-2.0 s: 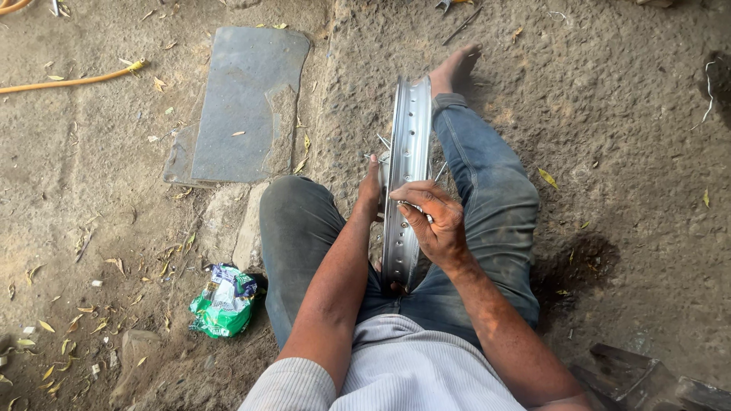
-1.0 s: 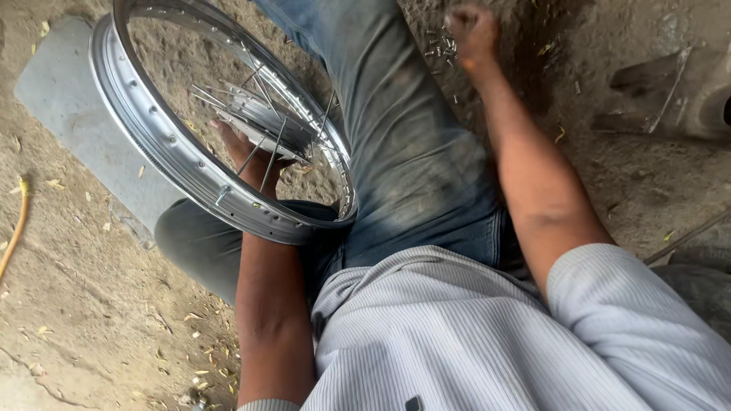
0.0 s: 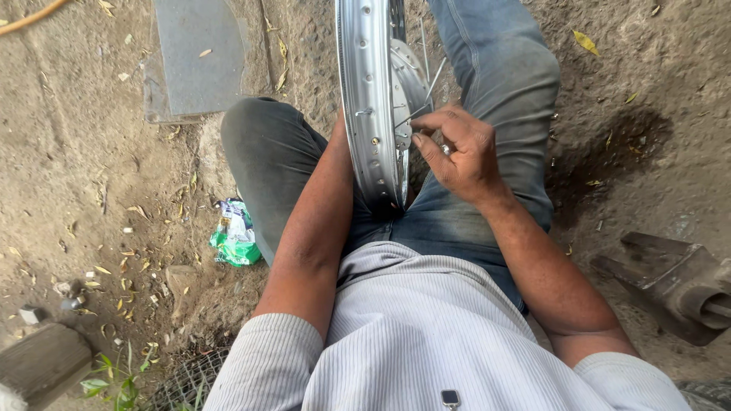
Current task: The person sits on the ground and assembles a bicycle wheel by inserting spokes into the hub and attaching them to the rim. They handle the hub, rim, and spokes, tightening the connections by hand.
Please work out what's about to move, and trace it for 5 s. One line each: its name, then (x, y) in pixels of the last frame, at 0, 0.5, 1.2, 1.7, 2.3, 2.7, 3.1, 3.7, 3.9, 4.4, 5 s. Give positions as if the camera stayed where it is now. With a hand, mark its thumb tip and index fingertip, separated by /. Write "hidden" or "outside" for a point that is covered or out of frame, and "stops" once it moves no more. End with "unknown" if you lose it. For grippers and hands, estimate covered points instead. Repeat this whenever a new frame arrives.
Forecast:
silver metal wheel rim: (372, 97) (386, 98) (406, 27) (417, 66) (395, 78) (389, 80) (350, 105) (351, 101) (364, 96) (364, 102) (372, 76)
metal wheel hub with spokes: (402, 91) (410, 84) (402, 83) (391, 83) (380, 93) (401, 77) (414, 94) (429, 94) (433, 93) (425, 85) (412, 96)
left hand: (367, 72)/(378, 69) (381, 63)/(389, 63) (375, 58)/(357, 36) (407, 83)/(407, 47) (372, 52)/(378, 43) (362, 55)/(373, 67) (382, 69)/(397, 67) (390, 69)/(403, 77) (384, 64)/(401, 73) (358, 64)/(384, 70) (376, 72)/(391, 77)
right hand: (418, 137)/(419, 127) (407, 137)/(398, 120) (413, 16)/(426, 27) (422, 91)/(422, 77) (405, 116)/(405, 102) (395, 128)/(394, 110) (356, 189)/(362, 177) (353, 191)/(357, 183) (364, 182)/(374, 174) (365, 184)/(377, 166) (417, 105)/(437, 92)

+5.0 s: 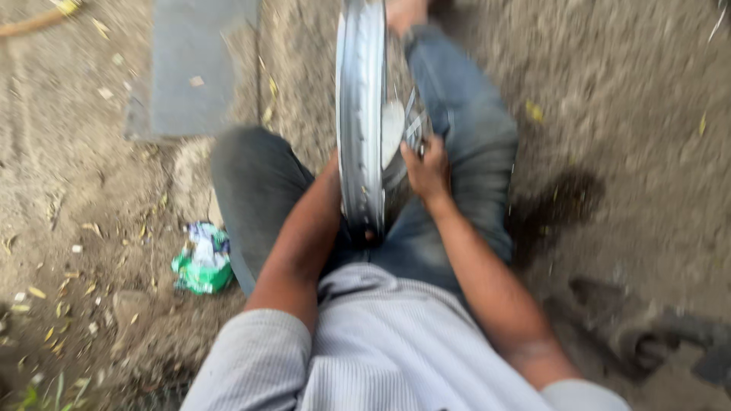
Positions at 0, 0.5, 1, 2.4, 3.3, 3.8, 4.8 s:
silver metal wheel rim: (362, 120) (360, 138) (370, 135) (411, 95) stops
metal wheel hub with spokes: (397, 139) (399, 129) (402, 113) hidden hidden hidden hidden
left hand: (366, 116)/(378, 123) (364, 115)/(372, 123) (366, 173)/(369, 164) (417, 145)/(396, 139) (420, 143)/(385, 148) (414, 147)/(388, 131) (400, 148)/(392, 134)
right hand: (403, 145)/(420, 137) (420, 129)/(420, 136) (407, 107)/(401, 123) (410, 124)/(387, 115) (391, 131)/(386, 129) (396, 125)/(384, 126) (396, 126)/(383, 121)

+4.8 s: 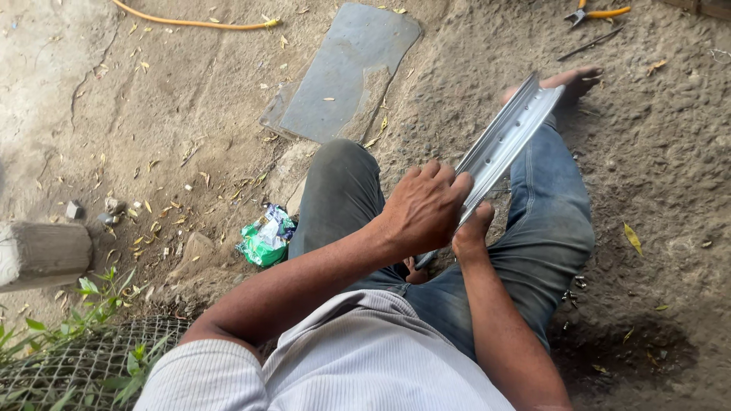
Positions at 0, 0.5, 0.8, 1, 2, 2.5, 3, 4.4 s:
left hand: (456, 205)/(454, 190) (470, 205)/(454, 197) (468, 200)/(456, 188) (470, 209)/(454, 187) (476, 202)/(468, 181) (481, 209)/(461, 192) (473, 203)/(470, 183) (481, 213)/(457, 191)

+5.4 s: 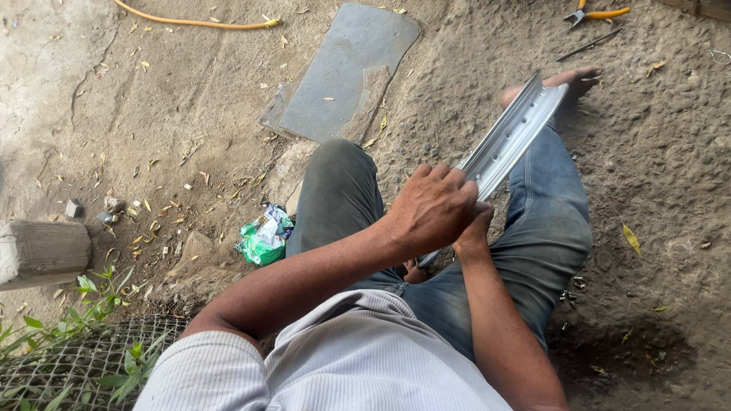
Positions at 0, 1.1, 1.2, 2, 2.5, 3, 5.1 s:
silver metal wheel rim: (497, 163) (471, 168) (470, 167) (476, 162) (468, 145) (444, 145) (672, 251)
left hand: (487, 213)/(460, 201) (587, 295)/(580, 288) (592, 293)/(590, 287) (491, 192)/(506, 136) (450, 152)/(448, 113) (410, 109)/(403, 100) (616, 145)/(628, 140)
right hand: (468, 190)/(454, 188) (469, 190)/(460, 203) (470, 192)/(460, 200) (471, 189)/(465, 195) (483, 196)/(474, 205) (474, 199)/(466, 204) (483, 200)/(475, 206)

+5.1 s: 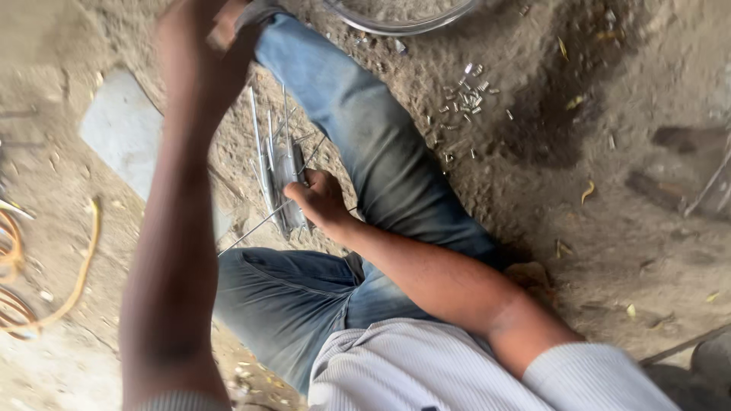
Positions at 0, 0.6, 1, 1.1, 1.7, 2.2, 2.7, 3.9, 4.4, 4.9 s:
metal wheel hub with spokes: (288, 186) (297, 182) (279, 193) (282, 195) (277, 189) (246, 164) (232, 198) (243, 180) (244, 187) (245, 192)
left hand: (233, 53)/(226, 39) (324, 245)/(268, 219) (320, 215)/(249, 212) (319, 216)/(252, 211) (272, 209)/(235, 204) (244, 204)/(212, 190) (235, 233)/(208, 209) (244, 216)/(219, 193) (247, 218)/(219, 197) (249, 227)/(223, 207)
right hand: (286, 190)/(292, 198) (292, 182)/(296, 185) (276, 217)/(298, 210) (278, 221)/(306, 210) (442, 57)/(443, 80) (451, 98)/(456, 104) (377, 105)/(377, 101) unknown

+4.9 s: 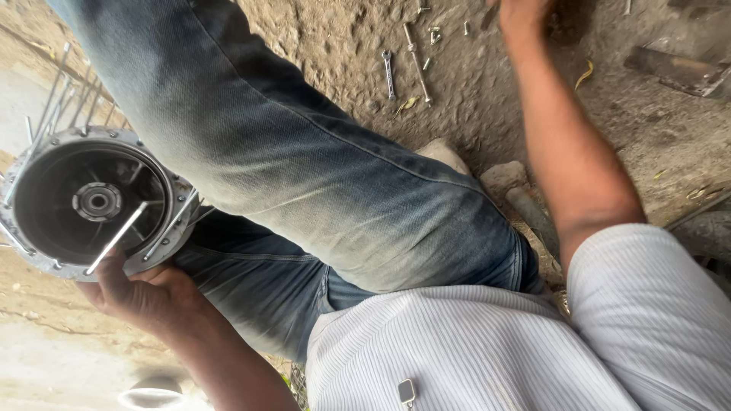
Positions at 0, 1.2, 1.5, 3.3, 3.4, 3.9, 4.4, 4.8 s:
metal wheel hub with spokes: (97, 203) (133, 213) (137, 219) (88, 265) (106, 270) (97, 261) (98, 199) (93, 206)
left hand: (115, 253)/(73, 230) (157, 261)/(103, 247) (153, 263)/(97, 251) (96, 301)/(53, 294) (102, 305)/(58, 301) (110, 275)/(63, 282) (110, 225)/(58, 212) (113, 242)/(60, 209)
right hand: (479, 13)/(477, 11) (413, 63)/(413, 52) (431, 42)/(430, 40) outside outside (231, 312)/(227, 287) (253, 197)/(275, 183) (205, 229)/(222, 195)

